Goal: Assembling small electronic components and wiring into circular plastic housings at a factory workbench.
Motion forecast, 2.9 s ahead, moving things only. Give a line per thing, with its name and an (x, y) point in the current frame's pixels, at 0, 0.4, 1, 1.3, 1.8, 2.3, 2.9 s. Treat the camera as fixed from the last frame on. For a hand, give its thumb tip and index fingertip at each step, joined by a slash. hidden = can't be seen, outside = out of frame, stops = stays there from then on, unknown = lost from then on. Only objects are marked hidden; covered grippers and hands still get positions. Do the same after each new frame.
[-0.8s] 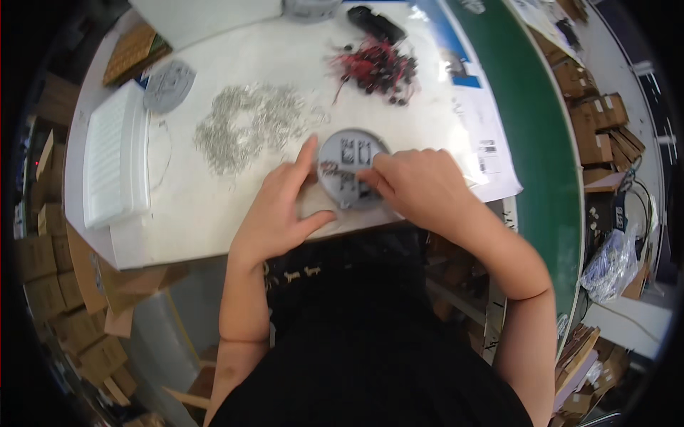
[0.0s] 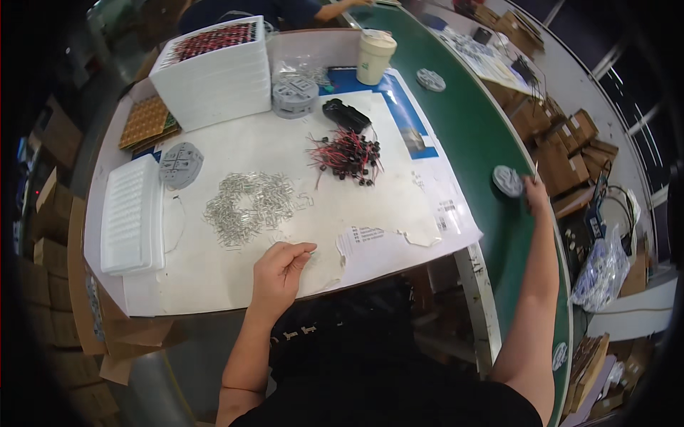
round gray plastic housing: (508, 180) (492, 206) stops
round gray plastic housing: (295, 91) (281, 95) (323, 214) (328, 245) stops
thin metal tool: (306, 130) (299, 88) (331, 145) (350, 180) (303, 176) (340, 183) (321, 195)
left hand: (305, 254)/(312, 244) (309, 264)/(309, 251) (295, 263)/(273, 233) (325, 278)/(309, 228) (335, 279)/(318, 230) (333, 276)/(313, 226) (333, 275)/(313, 226)
right hand: (524, 176)/(524, 180) (299, 105)/(308, 102) (359, 219)/(355, 209) (342, 208)/(341, 200) (313, 199)/(318, 193) (335, 207)/(332, 201) (332, 217)/(331, 201)

